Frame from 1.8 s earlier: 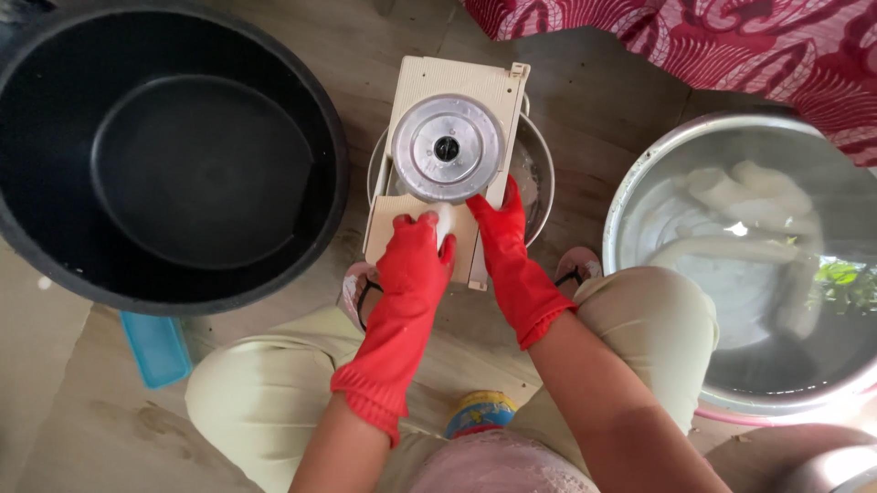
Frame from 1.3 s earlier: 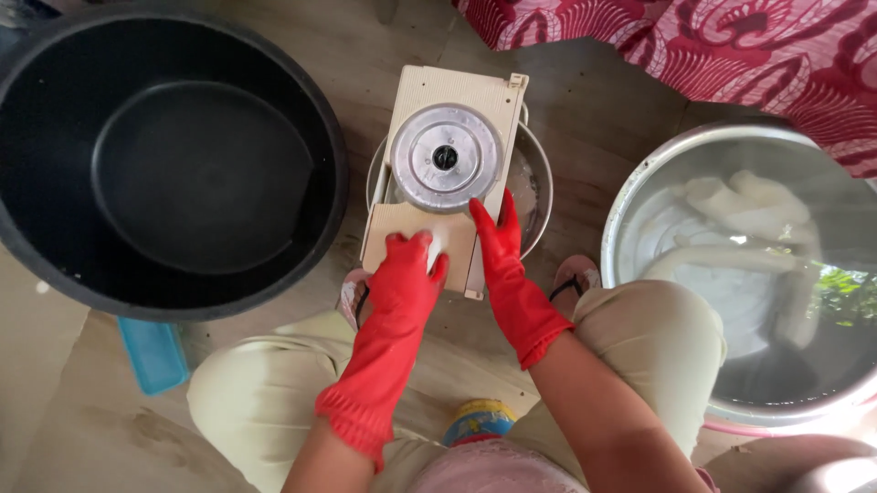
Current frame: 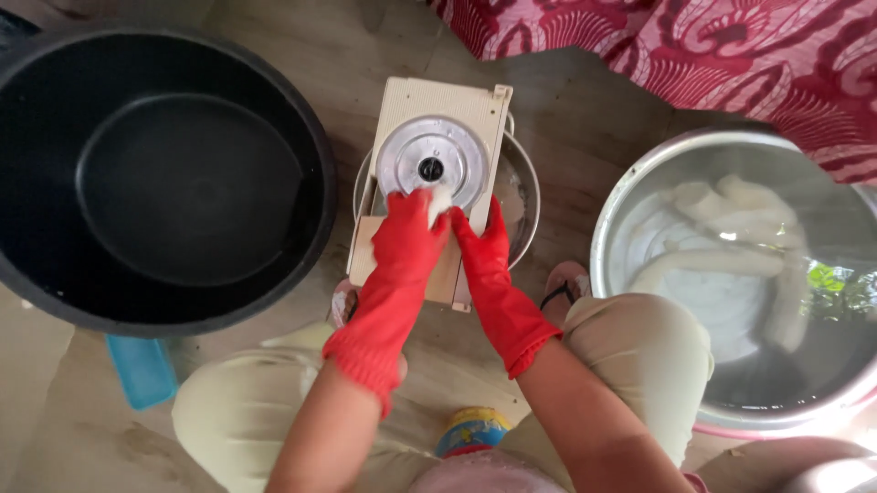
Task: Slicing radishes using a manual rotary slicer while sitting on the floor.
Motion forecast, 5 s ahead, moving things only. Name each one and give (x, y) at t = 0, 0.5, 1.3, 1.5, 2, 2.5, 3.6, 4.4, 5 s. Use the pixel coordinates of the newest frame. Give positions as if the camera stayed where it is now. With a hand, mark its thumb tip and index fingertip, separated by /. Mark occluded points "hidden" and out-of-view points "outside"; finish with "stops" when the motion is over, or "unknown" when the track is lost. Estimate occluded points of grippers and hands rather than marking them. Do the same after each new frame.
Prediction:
small peeled white radish piece: (438, 203) (433, 217) (438, 199) (420, 251) (415, 256) (435, 206) (421, 239) (412, 234) (431, 210)
left hand: (445, 219)/(430, 203) (439, 231)/(424, 220) (446, 212)/(431, 201) (426, 264)/(412, 252) (424, 268)/(409, 254) (445, 219)/(426, 210) (430, 250)/(411, 241) (419, 235)/(397, 228) (446, 217)/(425, 214)

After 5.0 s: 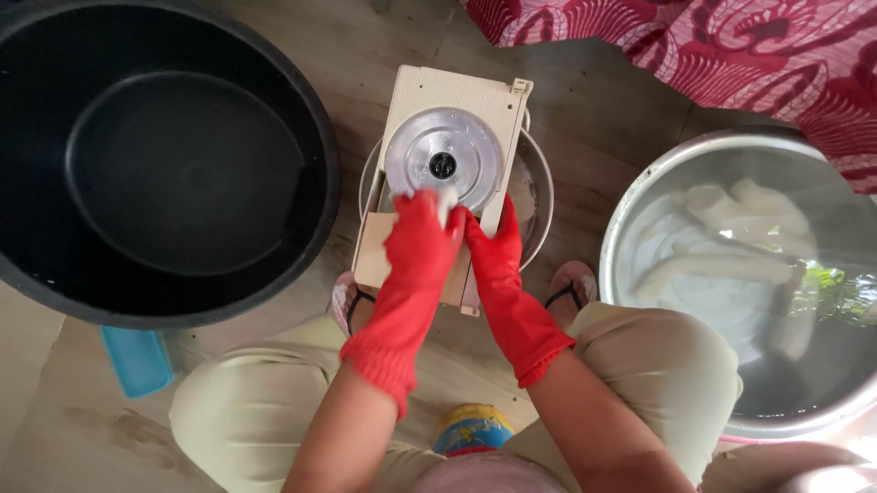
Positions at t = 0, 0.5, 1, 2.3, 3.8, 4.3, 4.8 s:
small peeled white radish piece: (445, 204) (450, 185) (448, 190) (452, 181) (435, 235) (432, 247) (450, 191)
left hand: (460, 212)/(438, 207) (463, 195)/(439, 190) (468, 195)/(444, 193) (469, 190)/(441, 185) (452, 243)/(427, 240) (446, 254)/(424, 250) (454, 173)/(431, 185)

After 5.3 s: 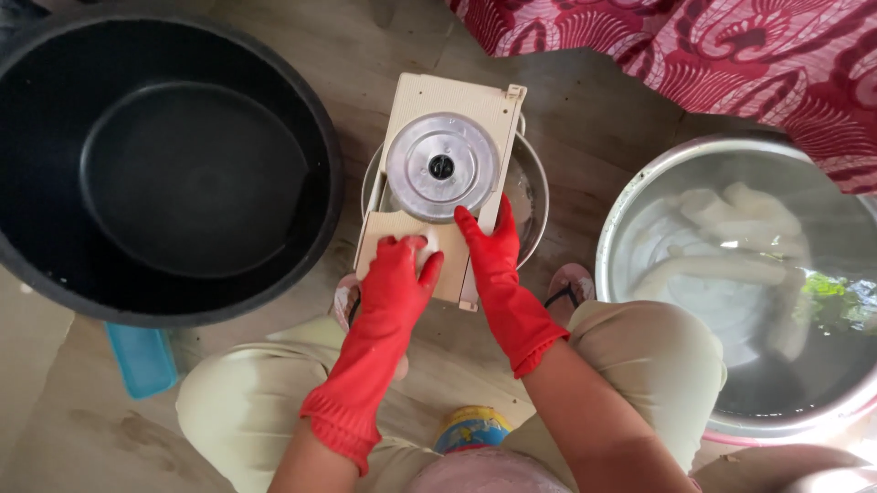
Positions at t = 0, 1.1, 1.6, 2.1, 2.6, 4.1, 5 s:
small peeled white radish piece: (428, 248) (434, 213) (436, 210) (440, 192) (431, 241) (445, 192) (449, 196)
left hand: (438, 259)/(423, 246) (425, 217)/(436, 185) (431, 210)/(441, 183) (447, 210)/(433, 192) (434, 257)/(424, 225) (450, 207)/(440, 173) (447, 211)/(443, 177)

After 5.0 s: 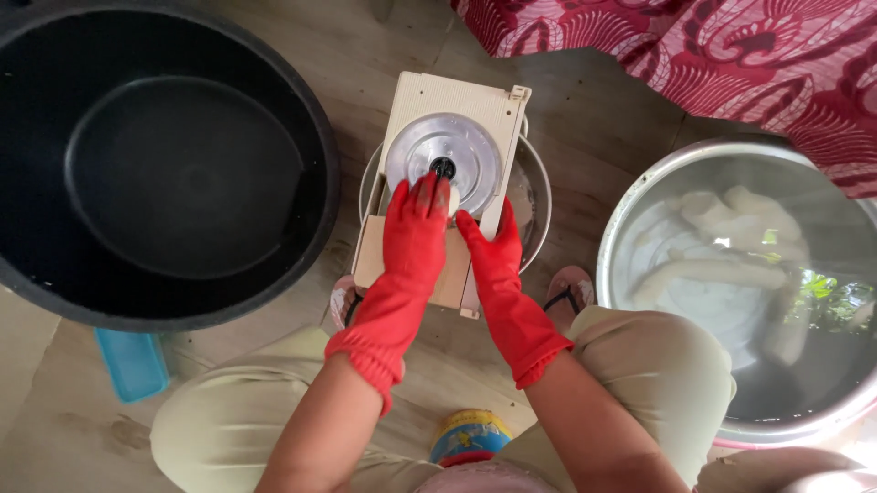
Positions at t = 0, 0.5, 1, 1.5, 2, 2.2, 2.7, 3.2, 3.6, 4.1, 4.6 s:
small peeled white radish piece: (451, 200) (453, 192) (453, 197) (447, 210) (441, 218) (438, 237) (444, 228) (445, 219) (438, 242) (442, 229) (431, 246)
left hand: (449, 215)/(445, 180) (454, 203)/(450, 167) (453, 212)/(450, 175) (450, 227)/(445, 189) (443, 231)/(438, 197) (441, 250)/(437, 213) (448, 233)/(444, 205) (449, 228)/(445, 198) (442, 252)/(438, 216) (446, 234)/(443, 204) (434, 262)/(432, 225)

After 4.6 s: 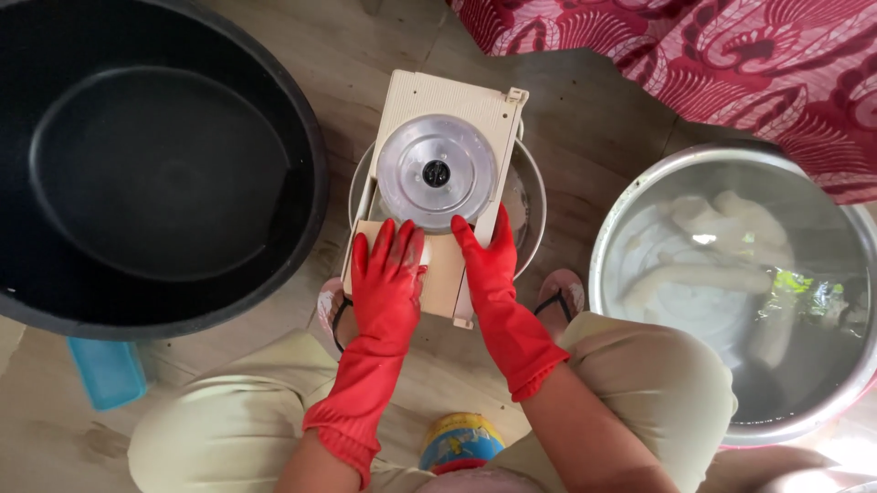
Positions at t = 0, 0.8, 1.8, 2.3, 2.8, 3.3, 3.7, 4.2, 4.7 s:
small peeled white radish piece: (423, 252) (438, 222) (443, 209) (423, 267) hidden hidden hidden hidden hidden
left hand: (426, 269)/(424, 230) (442, 235)/(439, 199) (442, 219)/(440, 183) (427, 279)/(424, 244) (432, 273)/(431, 238) (434, 267)/(436, 234) (441, 225)/(449, 200) (430, 196)/(391, 162) (455, 214)/(433, 167)

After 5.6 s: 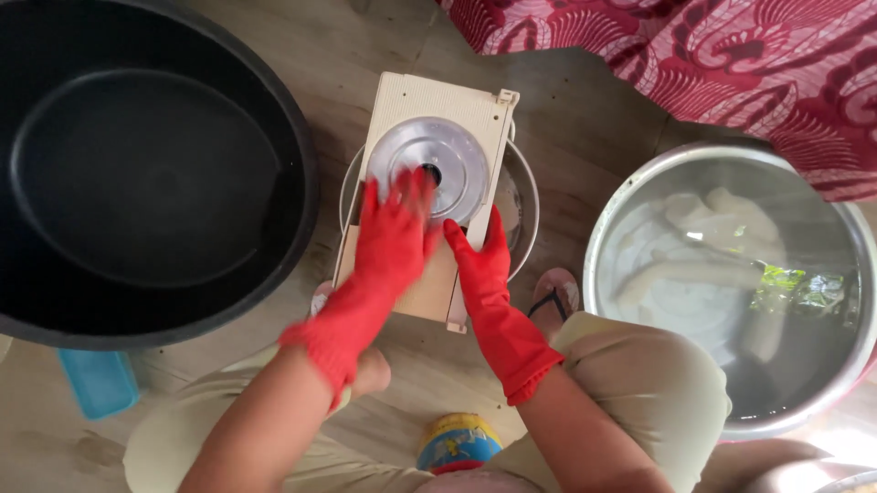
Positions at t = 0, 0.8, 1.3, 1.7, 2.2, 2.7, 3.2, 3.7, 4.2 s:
left hand: (440, 221)/(431, 176) (449, 234)/(441, 193) (447, 227)/(437, 183) (448, 235)/(438, 192) (449, 231)/(437, 187) (415, 218)/(398, 180) (433, 182)/(411, 145) (445, 270)/(440, 232) (418, 262)/(420, 243)
right hand: (440, 220)/(490, 205) (441, 219)/(488, 203) (439, 219)/(486, 200) (441, 217)/(486, 198) (438, 215)/(485, 197) (439, 215)/(488, 199) (443, 217)/(492, 200) (443, 219)/(491, 199) (427, 272)/(473, 209)

